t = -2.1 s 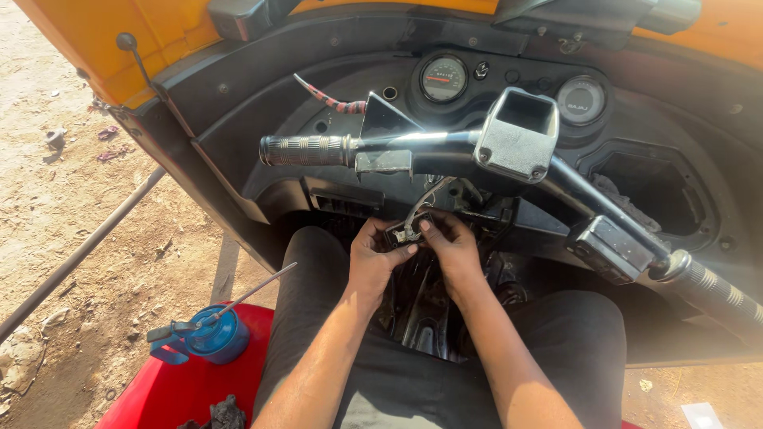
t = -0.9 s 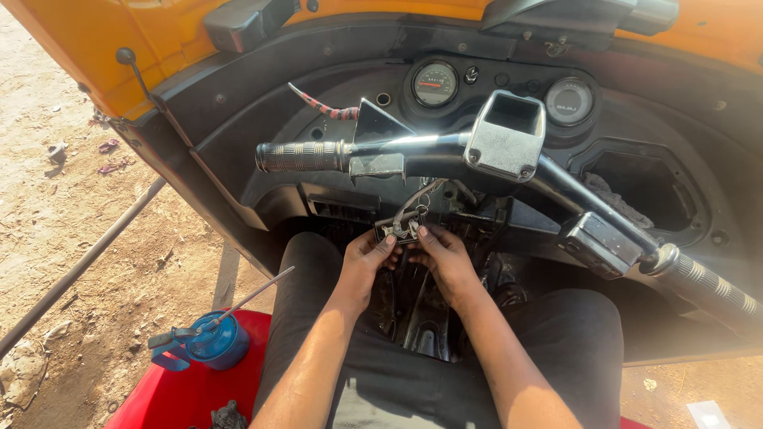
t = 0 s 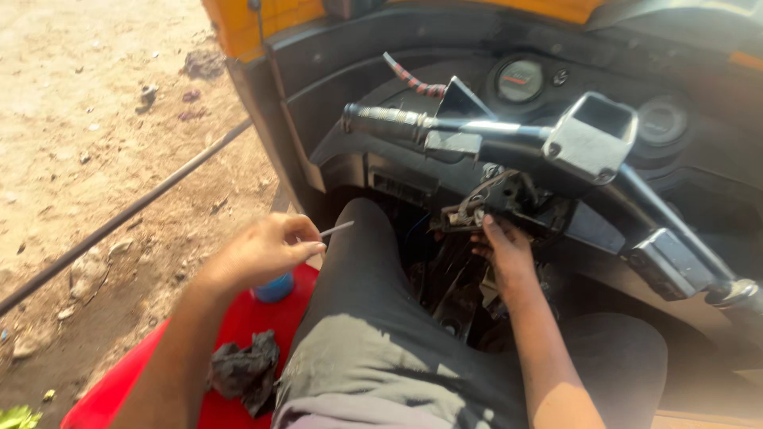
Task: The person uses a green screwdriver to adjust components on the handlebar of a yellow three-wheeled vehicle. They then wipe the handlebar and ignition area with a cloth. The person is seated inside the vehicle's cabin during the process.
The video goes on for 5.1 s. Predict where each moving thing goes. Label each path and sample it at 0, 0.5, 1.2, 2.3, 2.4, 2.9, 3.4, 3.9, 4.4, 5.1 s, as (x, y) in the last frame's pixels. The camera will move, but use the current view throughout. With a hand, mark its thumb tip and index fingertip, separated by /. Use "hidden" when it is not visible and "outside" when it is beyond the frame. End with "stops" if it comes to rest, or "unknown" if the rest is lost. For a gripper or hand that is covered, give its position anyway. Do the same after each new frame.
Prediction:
small black wired switch housing: (463, 218) (437, 229) hidden (468, 217) (468, 217) (454, 234) (459, 241) (463, 241) (466, 253) (472, 250)
dirty grey cloth rag: (244, 371) (331, 329) (469, 264) (538, 262) (525, 262) (496, 247) (493, 247) (499, 239) (501, 255) (516, 252)
left hand: (319, 247)/(314, 243) (306, 343)/(310, 322) (496, 226)/(499, 223) (601, 333)/(585, 320) (507, 250)/(491, 234) (475, 241)/(469, 232) (481, 243)/(472, 232) (481, 241)/(465, 240) (475, 245)/(476, 240) (474, 240)/(465, 245)
right hand: (489, 221)/(481, 218) (462, 233)/(455, 229) (497, 247)/(496, 235) (503, 251)/(499, 229) (500, 242)/(498, 215) (469, 220)/(469, 209) (473, 220)/(468, 215) (475, 222)/(474, 209) (477, 248)/(472, 221) (499, 236)/(509, 210)

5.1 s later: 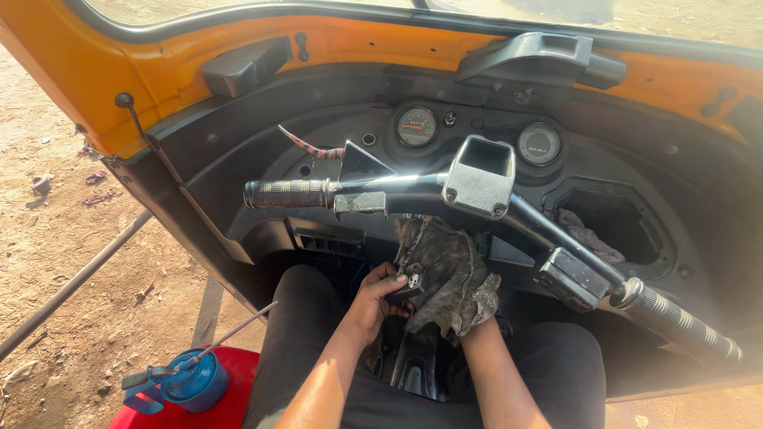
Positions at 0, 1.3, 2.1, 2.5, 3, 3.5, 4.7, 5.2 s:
dirty grey cloth rag: (448, 276) (429, 257) (435, 270) (446, 262) (430, 279) (447, 280) (440, 293) (438, 282)
left hand: (402, 278)/(397, 283) (409, 280)/(401, 260) (421, 280)/(413, 263) (424, 283)/(414, 268) (418, 290)/(402, 271) (415, 279)/(402, 277) (388, 272)/(398, 273) (413, 288)/(397, 278)
right hand: (429, 265)/(432, 239) (400, 245)/(405, 232) (406, 259)/(406, 254) (413, 249)/(412, 251) (409, 270)/(406, 267) (427, 255)/(416, 243) (408, 275)/(404, 269) (410, 265)/(401, 255)

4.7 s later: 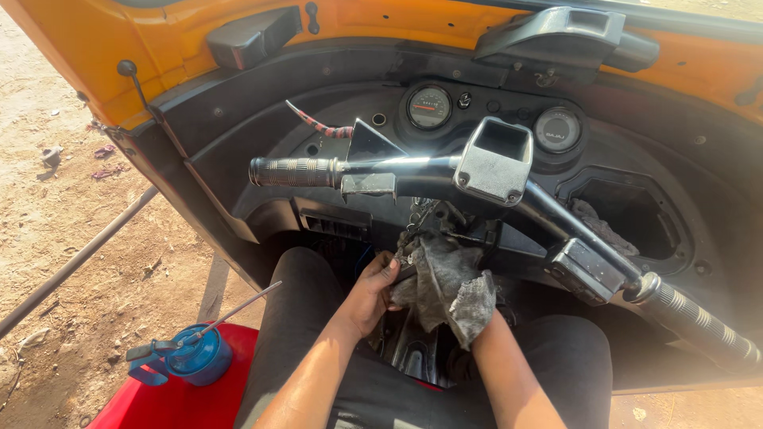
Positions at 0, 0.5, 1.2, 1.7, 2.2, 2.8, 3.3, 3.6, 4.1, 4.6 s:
small black wired switch housing: (403, 273) (400, 273) (388, 263) (393, 254) (382, 258) (393, 265) (401, 264) (408, 269) (410, 277) (408, 277)
dirty grey cloth rag: (447, 284) (445, 271) (439, 269) (446, 280) (428, 268) (431, 280) (436, 294) (438, 277) stops
left hand: (395, 260)/(404, 261) (420, 277)/(404, 267) (404, 262)/(391, 252) (393, 251)/(386, 250) (399, 256)/(384, 252) (404, 269)/(390, 259) (402, 275)/(395, 260) (410, 276)/(399, 260) (424, 286)/(409, 267) (420, 284)/(408, 269)
right hand: (415, 264)/(410, 257) (417, 254)/(408, 244) (419, 268)/(408, 263) (428, 249)/(418, 238) (420, 263)/(410, 249) (418, 283)/(421, 273) (417, 285)/(415, 281) (429, 277)/(421, 269) (423, 262)/(414, 249) (420, 252)/(415, 242)

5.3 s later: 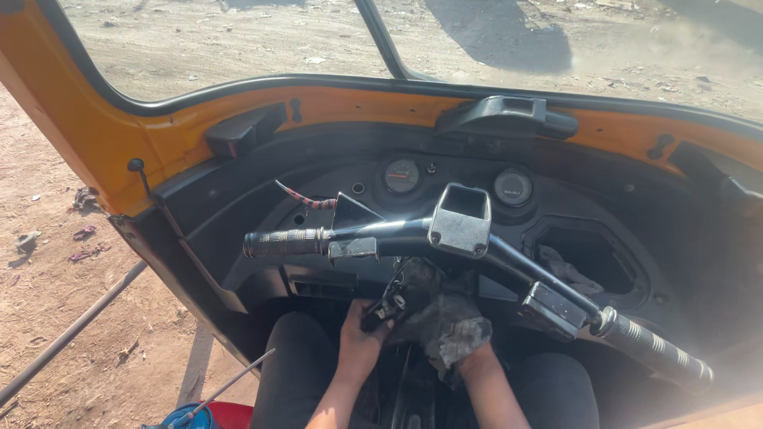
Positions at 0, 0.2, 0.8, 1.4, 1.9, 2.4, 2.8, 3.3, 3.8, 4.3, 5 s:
dirty grey cloth rag: (444, 319) (455, 323) (422, 325) (420, 307) (393, 319) (413, 307) (414, 315) (416, 307) (414, 312) (411, 310) (422, 317)
left hand: (390, 322)/(378, 306) (382, 320)/(372, 301) (386, 323)/(383, 304) (398, 332)/(391, 315) (377, 308)/(376, 298) (391, 320)/(376, 304) (392, 324)/(383, 305) (390, 315)/(376, 306) (390, 316)/(376, 305) (390, 318)/(377, 307) (399, 317)/(380, 315)
right hand: (434, 329)/(435, 320) (452, 305)/(447, 297) (420, 312)/(412, 297) (407, 304)/(397, 287) (393, 300)/(392, 290) (398, 299)/(390, 289) (400, 308)/(393, 293) (399, 293)/(398, 300) (404, 296)/(399, 294) (402, 296)/(404, 287) (412, 302)/(411, 300)

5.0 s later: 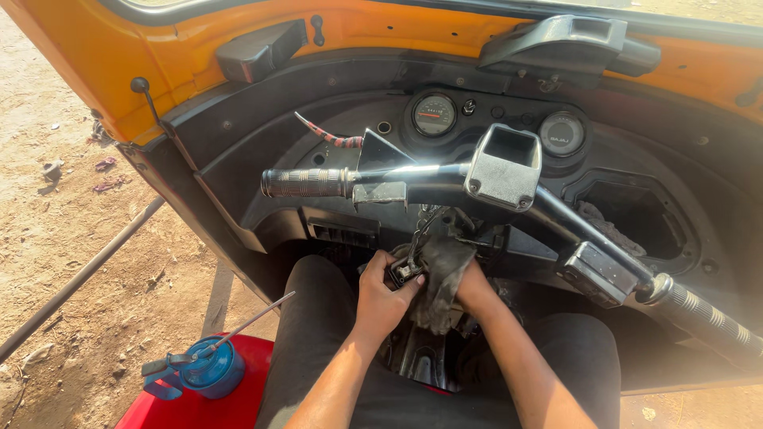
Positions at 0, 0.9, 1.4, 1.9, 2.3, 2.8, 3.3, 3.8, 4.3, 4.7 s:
small black wired switch housing: (404, 273) (406, 260) hidden hidden hidden hidden hidden hidden hidden (400, 255)
dirty grey cloth rag: (441, 276) (457, 259) (408, 274) (393, 282) (395, 291) (398, 284) (400, 291) (403, 281) (406, 288) (432, 286)
left hand: (422, 277)/(401, 273) (412, 269)/(406, 252) (404, 277)/(391, 244) (410, 270)/(407, 247) (385, 260)/(397, 240) (397, 265)/(393, 238) (396, 269)/(386, 237) (395, 270)/(388, 233) (391, 269)/(388, 235) (408, 265)/(399, 239)
right hand: (432, 260)/(431, 258) (455, 246)/(461, 233) (412, 292)/(399, 296) (384, 301)/(376, 287) (402, 271)/(393, 261) (382, 292)/(380, 280) (417, 282)/(402, 284) (416, 277)/(414, 275) (433, 275)/(422, 297) (457, 257)/(456, 260)

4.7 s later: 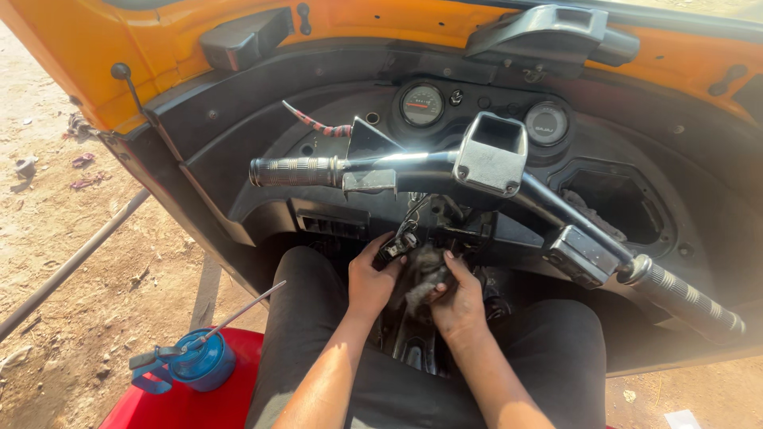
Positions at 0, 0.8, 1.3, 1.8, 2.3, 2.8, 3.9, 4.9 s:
small black wired switch housing: (395, 249) (394, 257) (405, 265) (405, 261) (406, 266) (400, 260) (396, 250) (394, 242)
dirty grey cloth rag: (426, 279) (418, 254) (432, 247) (425, 257) (427, 266) (426, 276) (435, 267) (458, 229)
left hand: (402, 259)/(393, 233) (408, 266)/(407, 246) (414, 274)/(410, 251) (416, 271)/(410, 246) (419, 277)/(406, 259) (417, 264)/(411, 267) (366, 232)/(402, 256) (366, 226)/(387, 260)
right hand: (450, 251)/(449, 254) (425, 269)/(429, 226) (434, 242)/(438, 213) (439, 227)/(433, 222) (438, 228)/(424, 223) (437, 237)/(427, 226) (437, 249)/(433, 224) (425, 257)/(423, 231)

